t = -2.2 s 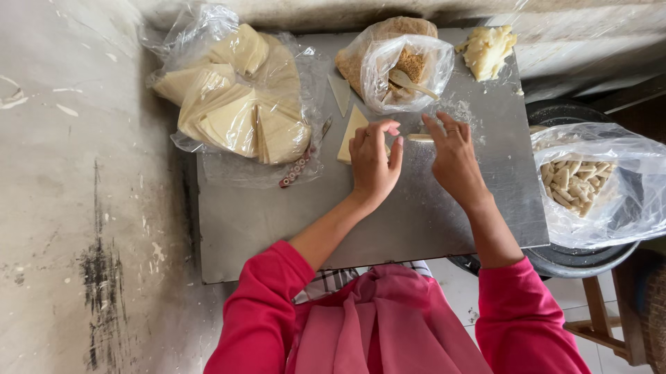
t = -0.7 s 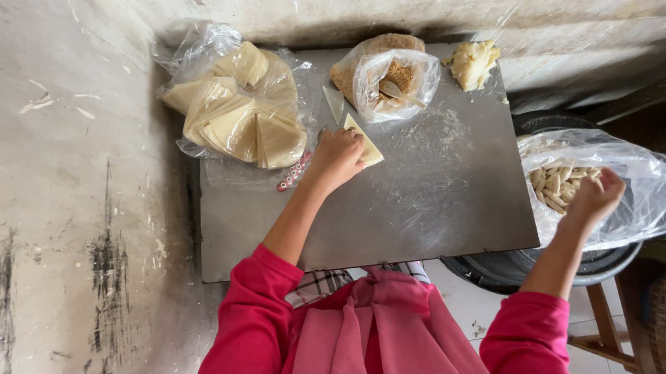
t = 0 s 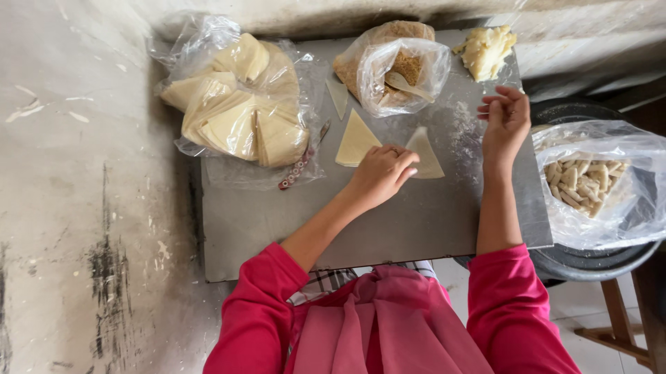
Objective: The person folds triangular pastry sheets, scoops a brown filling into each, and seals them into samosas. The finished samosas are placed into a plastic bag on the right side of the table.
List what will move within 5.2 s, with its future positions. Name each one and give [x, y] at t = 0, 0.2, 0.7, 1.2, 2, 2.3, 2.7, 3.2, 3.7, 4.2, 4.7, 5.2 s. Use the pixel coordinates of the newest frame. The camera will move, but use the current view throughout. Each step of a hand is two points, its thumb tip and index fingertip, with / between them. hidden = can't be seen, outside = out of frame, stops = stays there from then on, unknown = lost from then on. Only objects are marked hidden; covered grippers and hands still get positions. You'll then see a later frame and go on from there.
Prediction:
small plastic spoon: [406, 86] [406, 86] [406, 86] [406, 86] [406, 86] [406, 86] [406, 86] [406, 86] [406, 86] [407, 83] [408, 86] [433, 144]
left hand: [414, 171]/[412, 160] [403, 166]/[390, 155] [403, 165]/[396, 161] [405, 165]/[395, 158] [404, 165]/[397, 151] stops
right hand: [498, 100]/[495, 89] [511, 103]/[510, 90] [511, 91]/[476, 62] [512, 105]/[498, 90] [456, 155]/[425, 132] [458, 148]/[424, 134] [444, 157]/[413, 150] [448, 161]/[419, 141] [445, 170]/[420, 165] [426, 90]/[426, 83] [433, 92]/[429, 86] [463, 156]/[459, 148]

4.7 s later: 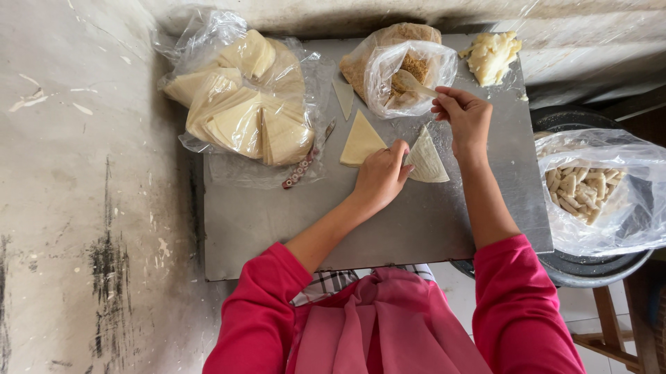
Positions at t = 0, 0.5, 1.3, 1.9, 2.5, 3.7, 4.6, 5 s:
small plastic spoon: [418, 87] [441, 147] [439, 165] [411, 88] stops
right hand: [443, 94]/[439, 89] [471, 160]/[467, 152] [477, 182]/[473, 178] [445, 130]/[448, 120] [439, 176]/[449, 169] [432, 160]/[439, 155] [436, 158]/[447, 154] [432, 159]/[434, 153]

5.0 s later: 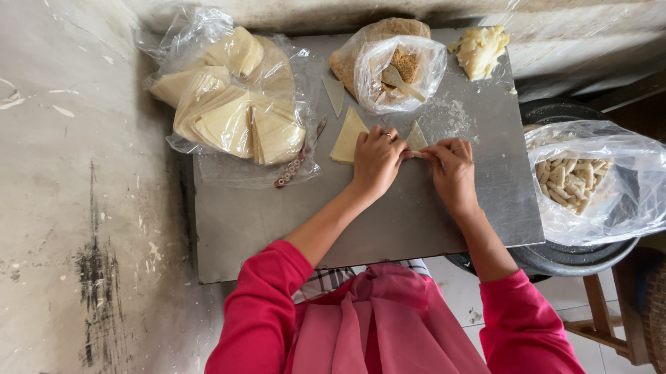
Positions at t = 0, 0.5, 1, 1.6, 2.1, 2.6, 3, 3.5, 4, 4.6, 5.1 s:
triangular pastry sheet: [416, 149] [415, 138] [420, 122] [565, 128] hidden hidden hidden hidden hidden hidden hidden
narrow pastry scrap: [334, 92] [334, 92] [334, 92] [334, 92] [334, 92] [330, 84] [387, 135] [407, 148] stops
left hand: [407, 153]/[403, 151] [406, 138]/[400, 124] [366, 159]/[369, 145] [429, 180]/[424, 161] [394, 157]/[388, 152] [390, 160]/[392, 150] [402, 158]/[393, 143] [407, 157]/[388, 140] [396, 154]/[390, 137] [398, 157]/[389, 139] [392, 160]/[387, 141]
right hand: [425, 154]/[427, 148] [445, 161]/[427, 133] [451, 142]/[428, 116] [570, 138]/[580, 132] [554, 120]/[548, 110] [336, 105]/[340, 104] [408, 146]/[406, 137] [429, 176]/[420, 166] [506, 89]/[497, 62] [486, 109]/[473, 95] [438, 158]/[409, 139]

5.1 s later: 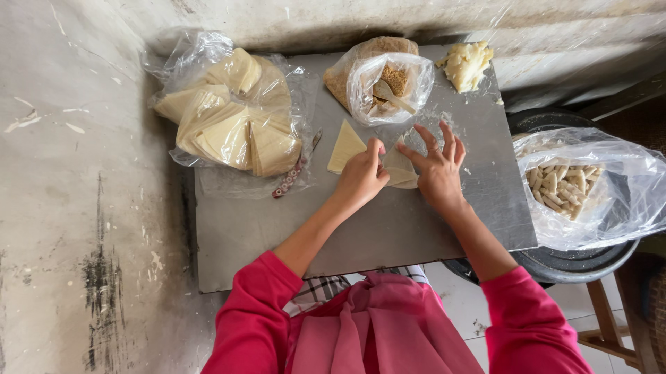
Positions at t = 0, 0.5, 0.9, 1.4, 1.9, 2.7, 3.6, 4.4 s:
small plastic spoon: [391, 97] [391, 97] [391, 97] [391, 97] [391, 97] [390, 103] [414, 174] [414, 178]
right hand: [429, 168]/[400, 149] [435, 158]/[400, 149] [431, 161]/[399, 148] [440, 164]/[407, 151] [404, 107]/[405, 96] [407, 108]/[405, 102] [442, 190]/[442, 181] [445, 204]/[439, 195]

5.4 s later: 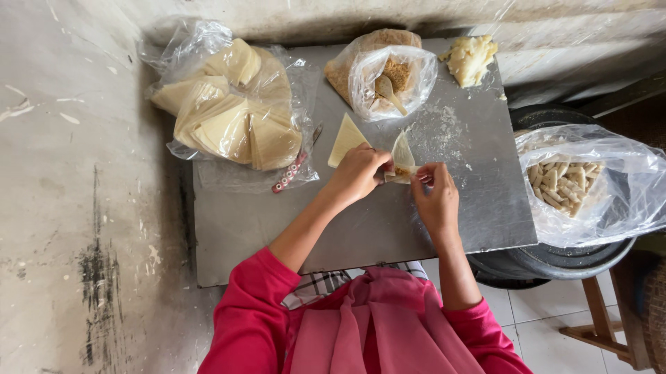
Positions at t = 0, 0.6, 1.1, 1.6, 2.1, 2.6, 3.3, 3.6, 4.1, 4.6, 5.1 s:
triangular pastry sheet: [402, 161] [398, 156] [396, 152] [397, 153] [395, 150] [396, 146] [398, 126] [526, 127] hidden hidden hidden
triangular pastry sheet: hidden hidden hidden hidden hidden hidden hidden hidden [397, 139] [411, 159] [410, 159]
left hand: [382, 179]/[386, 169] [388, 168]/[385, 165] [390, 164]/[383, 157] [384, 160]/[384, 158] [387, 159]/[384, 158] [390, 144]/[384, 134] [366, 164]/[357, 141] [354, 153]/[353, 151] [397, 156]/[391, 149] stops
right hand: [413, 176]/[423, 171] [400, 180]/[410, 158] [396, 162]/[404, 148] [403, 162]/[405, 158] [400, 165]/[400, 158] [419, 170]/[401, 149] [409, 134]/[402, 116] [532, 139]/[544, 134] [600, 169]/[630, 155] [488, 98]/[479, 54] [491, 103]/[470, 79]

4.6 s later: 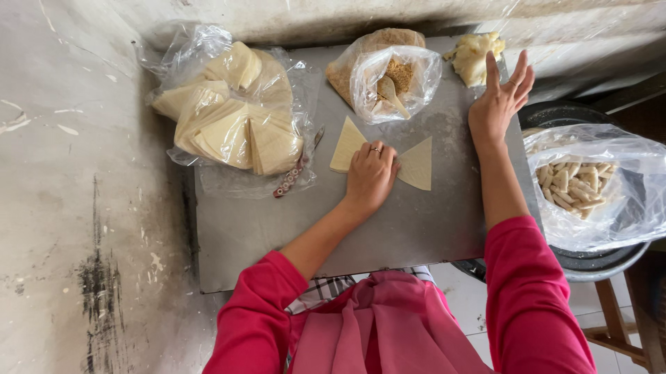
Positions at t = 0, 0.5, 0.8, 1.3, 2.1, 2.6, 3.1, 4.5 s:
right hand: [497, 101]/[488, 56] [500, 106]/[479, 81] [486, 109]/[473, 89] [446, 160]/[421, 143] [454, 162]/[424, 140] [447, 166]/[416, 143] [444, 175]/[423, 150] [421, 102]/[419, 93]

